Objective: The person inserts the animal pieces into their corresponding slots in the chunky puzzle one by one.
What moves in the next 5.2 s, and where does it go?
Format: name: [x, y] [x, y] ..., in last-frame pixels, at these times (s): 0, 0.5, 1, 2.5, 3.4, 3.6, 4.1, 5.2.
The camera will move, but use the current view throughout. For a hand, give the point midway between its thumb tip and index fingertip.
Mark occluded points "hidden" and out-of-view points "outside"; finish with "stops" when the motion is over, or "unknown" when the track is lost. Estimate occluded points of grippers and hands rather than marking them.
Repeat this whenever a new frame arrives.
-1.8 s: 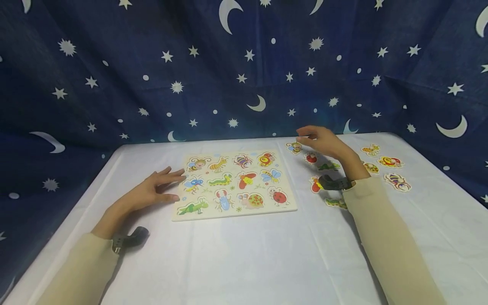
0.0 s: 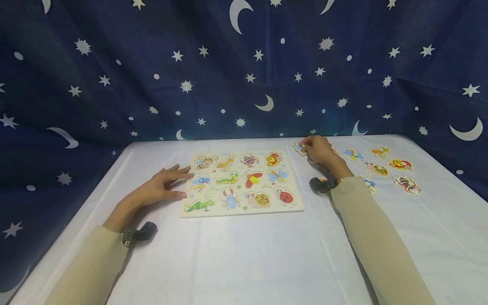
bee puzzle piece with blue wings: [301, 148] [301, 149] [295, 144] [244, 141] [222, 147] [217, 149] [210, 155] [200, 163]
right hand: [305, 145] [304, 146] [298, 142] [246, 140] [222, 145] [218, 147] [211, 152] [204, 160]

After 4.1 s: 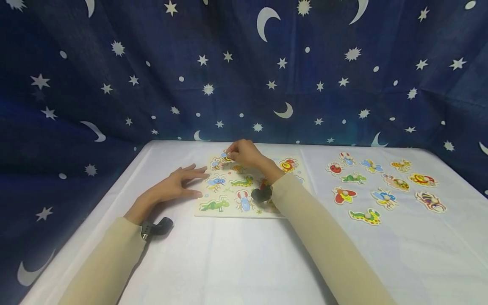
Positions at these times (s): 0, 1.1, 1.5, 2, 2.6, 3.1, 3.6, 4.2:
bee puzzle piece with blue wings: [227, 157] [217, 164] stops
right hand: [228, 154] [220, 161] [218, 162] [217, 163] [217, 164] [218, 164] [220, 162] [233, 156]

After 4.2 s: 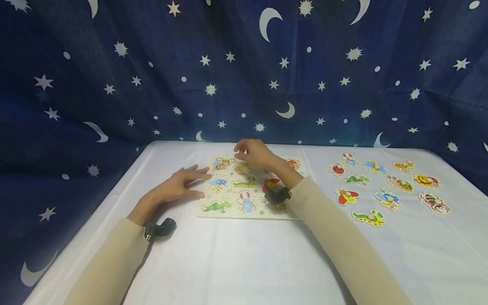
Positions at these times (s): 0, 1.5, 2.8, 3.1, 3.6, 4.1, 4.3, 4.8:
right hand: [236, 154] [319, 146] [379, 154] [390, 159] [399, 166] unknown

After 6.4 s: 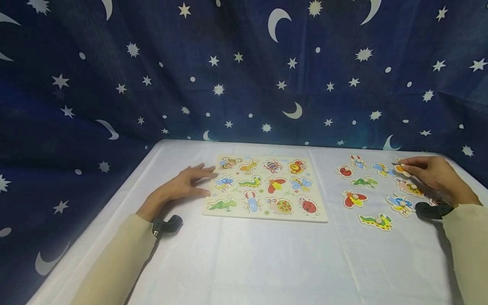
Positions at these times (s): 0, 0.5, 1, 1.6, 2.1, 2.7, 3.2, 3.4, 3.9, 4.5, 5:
orange ant puzzle piece: [400, 169] [391, 159] [376, 156] [352, 156] [333, 155] [313, 153] [295, 153] [289, 154] [272, 155] [255, 160] [247, 165]
right hand: [406, 166] [394, 156] [377, 154] [353, 153] [334, 152] [314, 149] [297, 150] [290, 151] [273, 153] [256, 159] [248, 163]

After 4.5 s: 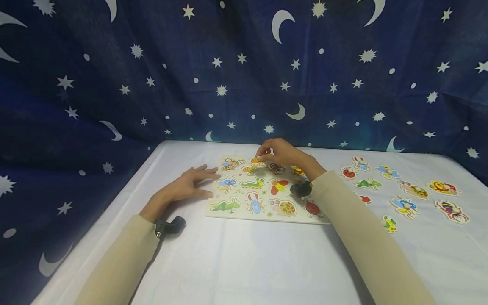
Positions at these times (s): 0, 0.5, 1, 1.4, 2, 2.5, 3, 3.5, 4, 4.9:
orange ant puzzle piece: [258, 161] [250, 166] stops
right hand: [259, 160] [251, 164] [250, 167] [250, 168] [250, 168] [251, 168] [251, 168] [254, 164] [271, 159] [320, 165]

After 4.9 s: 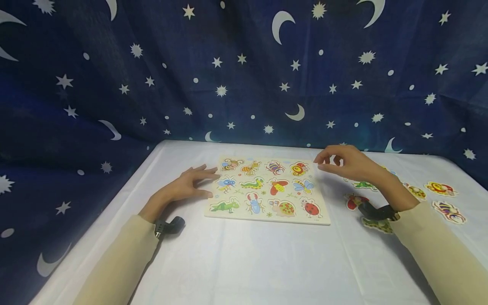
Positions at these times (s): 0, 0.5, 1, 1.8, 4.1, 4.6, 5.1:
purple striped spider puzzle piece: [448, 212] [448, 212] [448, 212] [448, 212] hidden hidden [436, 202]
right hand: [319, 166] [348, 175] [377, 183] [419, 193] unknown

